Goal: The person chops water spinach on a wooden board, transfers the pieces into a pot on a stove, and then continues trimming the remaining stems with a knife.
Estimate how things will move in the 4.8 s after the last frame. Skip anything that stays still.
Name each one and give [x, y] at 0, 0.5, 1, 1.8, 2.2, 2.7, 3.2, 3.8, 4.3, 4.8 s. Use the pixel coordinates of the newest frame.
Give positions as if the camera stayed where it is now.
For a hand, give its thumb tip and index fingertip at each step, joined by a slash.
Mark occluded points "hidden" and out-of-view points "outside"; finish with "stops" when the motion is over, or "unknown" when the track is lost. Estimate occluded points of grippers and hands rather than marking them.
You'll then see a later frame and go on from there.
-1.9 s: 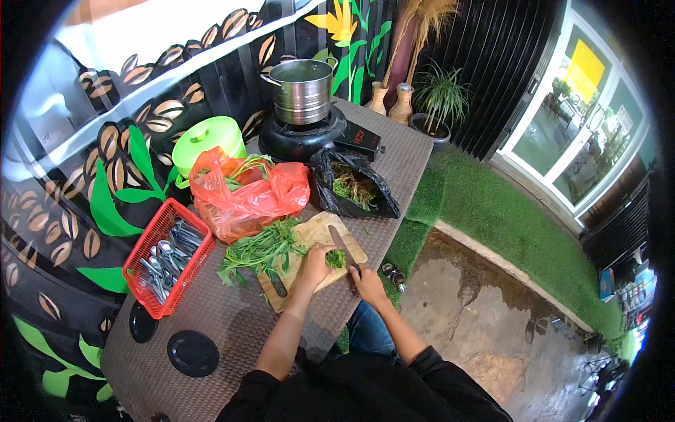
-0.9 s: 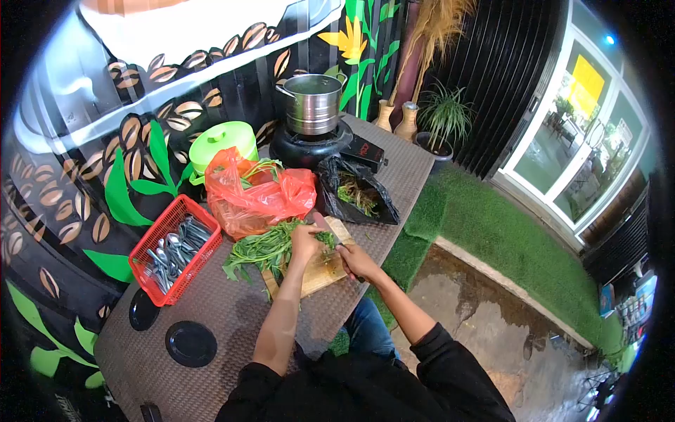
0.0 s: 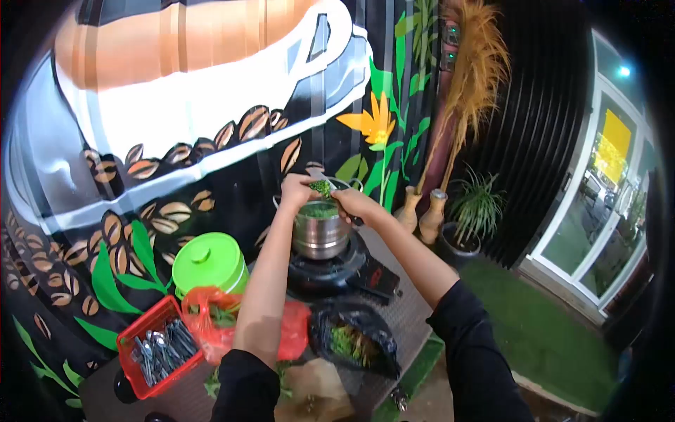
kitchen knife with black handle: [335, 191] [330, 181] [333, 182] [334, 183] [333, 182] [341, 177] [344, 293] [332, 411] [326, 401] [329, 407]
chopped water spinach pieces: [321, 189] [328, 211] stops
left hand: [318, 192]/[316, 179] [317, 188]/[315, 184] [330, 188]/[330, 184] [331, 195]/[332, 190] [326, 192]/[327, 189] [328, 201]/[329, 186] [303, 315]/[304, 309] [307, 417]/[301, 403] [312, 416]/[308, 405] [299, 409]/[299, 401]
right hand: [331, 190]/[339, 207] [335, 183]/[340, 190] [337, 184]/[342, 196] [337, 183]/[343, 197] [337, 184]/[343, 196] [348, 185]/[350, 196] [357, 306]/[358, 321] [339, 421]/outside [339, 411]/[347, 408] [345, 415]/[351, 412]

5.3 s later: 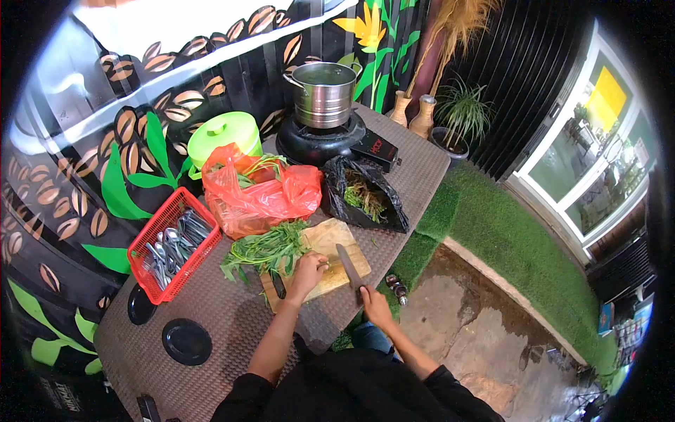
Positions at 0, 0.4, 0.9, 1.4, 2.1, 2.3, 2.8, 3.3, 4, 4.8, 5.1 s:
kitchen knife with black handle: [351, 272] [343, 276] [333, 276] [345, 197] [342, 62] [339, 64] [339, 66] [342, 65] [350, 65] [343, 240] [333, 272]
left hand: [324, 262]/[324, 256] [322, 262]/[321, 253] [329, 269]/[329, 261] [336, 189]/[335, 181] [325, 59]/[324, 53] [328, 62]/[328, 59] [331, 74]/[327, 72] [334, 74]/[330, 73] [322, 75]/[324, 62] [284, 251]/[283, 244] [285, 253]/[283, 246]
right hand: [363, 287]/[366, 290] [348, 290]/[352, 297] [339, 288]/[339, 300] [355, 208]/[352, 227] [348, 64]/[353, 77] [345, 67]/[349, 79] [345, 68]/[350, 80] [348, 69]/[352, 79] [355, 73]/[358, 84] [352, 256]/[351, 269] [345, 287]/[346, 298]

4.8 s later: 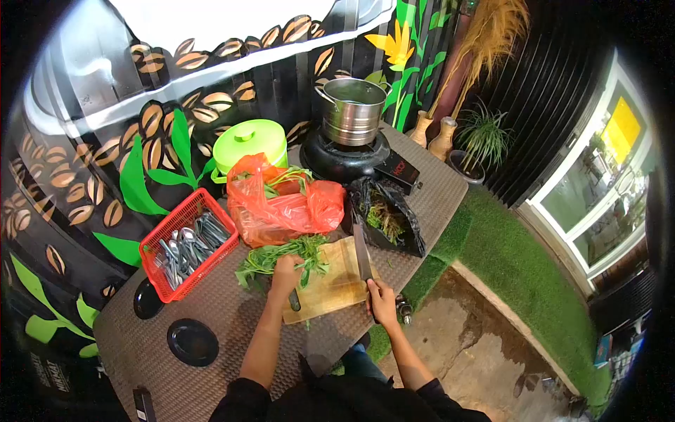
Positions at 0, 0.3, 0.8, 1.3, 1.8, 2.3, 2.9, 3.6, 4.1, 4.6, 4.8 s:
kitchen knife with black handle: [364, 262] [351, 291] [323, 298] [339, 284] [338, 283] [318, 295] [340, 284] [365, 269] [377, 273] [359, 266] [351, 263]
long leafy water spinach stalk: hidden hidden hidden hidden [280, 232] [296, 244] [303, 273] [328, 281] [340, 293] [336, 290] [338, 283]
left hand: [302, 265]/[302, 258] [304, 267]/[302, 260] [301, 254]/[303, 246] [308, 248]/[309, 240] [290, 213]/[289, 200] [313, 204]/[305, 192] [303, 206]/[291, 213] [352, 239]/[355, 231] [359, 269]/[361, 260] [352, 265]/[354, 262] [347, 261]/[352, 259]
right hand: [371, 278]/[368, 290] [361, 307]/[361, 317] [332, 310]/[340, 311] [343, 296]/[347, 300] [342, 298]/[348, 301] [325, 305]/[333, 306] [319, 298]/[325, 295] [372, 288]/[371, 291] [384, 292]/[369, 294] [360, 288]/[357, 274] [354, 283]/[357, 267]

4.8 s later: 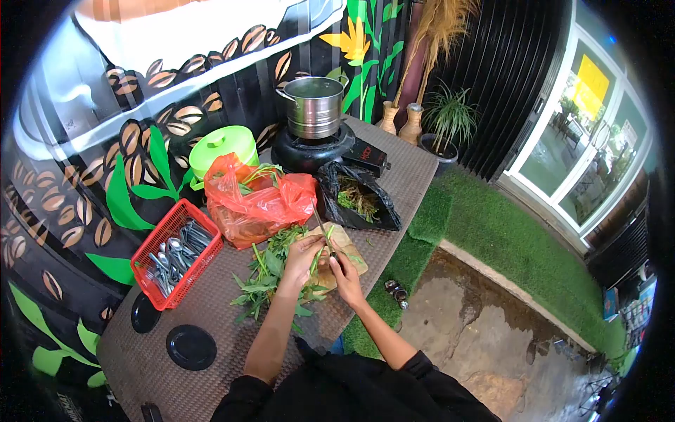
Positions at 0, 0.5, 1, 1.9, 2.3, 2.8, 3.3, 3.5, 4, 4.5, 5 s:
kitchen knife with black handle: [326, 238] [317, 242] [325, 235] [331, 242] [334, 243] [351, 232] [324, 240] [320, 242] [325, 240] [329, 239] [323, 254]
long leafy water spinach stalk: [316, 260] [306, 264] [317, 263] [325, 271] [324, 270] [324, 266] [325, 270] [322, 271] stops
left hand: [321, 237]/[326, 234] [299, 236]/[308, 231] [314, 239]/[314, 233] [325, 247]/[326, 241] [326, 248]/[326, 242] [324, 246]/[324, 241] [324, 248]/[328, 245] [323, 248]/[327, 244] [315, 251]/[316, 248] [310, 245]/[313, 241] [308, 241]/[310, 237]
right hand: [331, 257]/[333, 242] [329, 250]/[324, 260] [337, 250]/[327, 246] [343, 256]/[334, 250] [345, 256]/[336, 252] [356, 251]/[350, 245] [335, 261]/[339, 244] [332, 261]/[336, 251] [324, 255]/[323, 248] [338, 253]/[331, 254] [333, 268]/[324, 264]

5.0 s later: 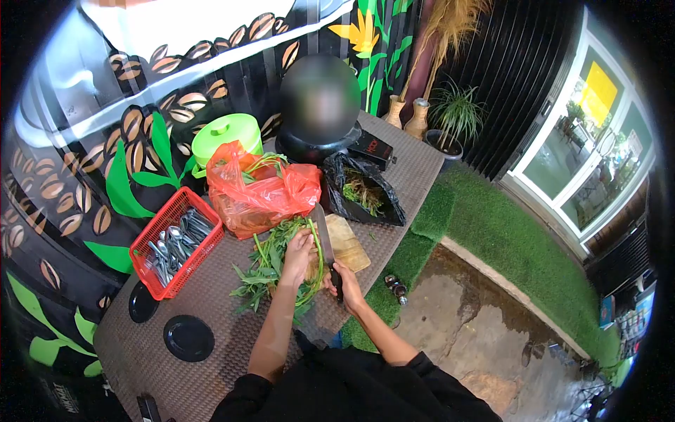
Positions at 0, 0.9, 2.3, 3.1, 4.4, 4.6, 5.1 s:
kitchen knife with black handle: [326, 247] [322, 238] [327, 229] [326, 231] [321, 233] [318, 233] [324, 232]
long leafy water spinach stalk: [320, 264] [321, 264] [319, 243] [326, 250] [323, 249] [318, 243] [311, 252]
left hand: [311, 233]/[313, 229] [315, 238]/[312, 231] [318, 223]/[311, 215] [324, 232]/[323, 228] [313, 232]/[311, 229] [310, 232]/[305, 230] [301, 230]/[291, 226]
right hand: [337, 262]/[327, 257] [334, 257]/[329, 246] [336, 244]/[326, 243] [336, 245]/[331, 235] [336, 251]/[327, 245] [331, 248]/[328, 248] [337, 241]/[334, 251]

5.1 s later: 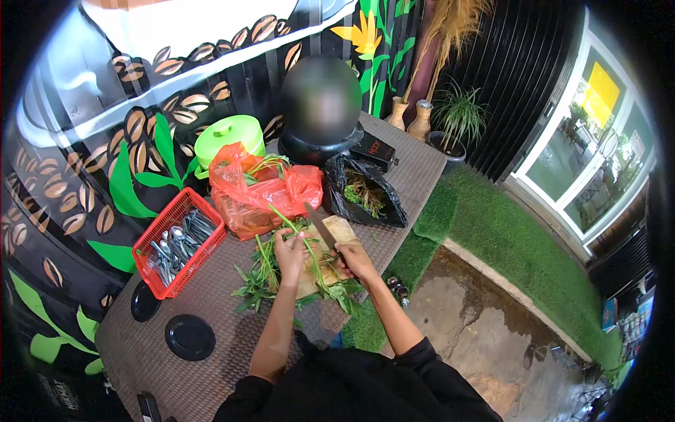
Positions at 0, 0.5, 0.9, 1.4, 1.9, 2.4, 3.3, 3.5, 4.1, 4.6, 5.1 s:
left hand: [302, 231]/[292, 227] [319, 238]/[314, 227] [320, 237]/[312, 226] [318, 240]/[312, 228] [319, 237]/[312, 226] [317, 238]/[311, 231] [297, 233]/[290, 232] [302, 230]/[294, 227] [318, 243]/[314, 234] [322, 244]/[317, 240] [318, 243]/[312, 240]
right hand: [338, 243]/[334, 252] [344, 254]/[332, 256] [342, 255]/[339, 268] [341, 258]/[342, 276] [341, 259]/[336, 269] [338, 258]/[336, 245] [328, 244]/[324, 251] [337, 243]/[331, 254] [339, 253]/[334, 258] [340, 257]/[332, 252] [331, 255]/[331, 247]

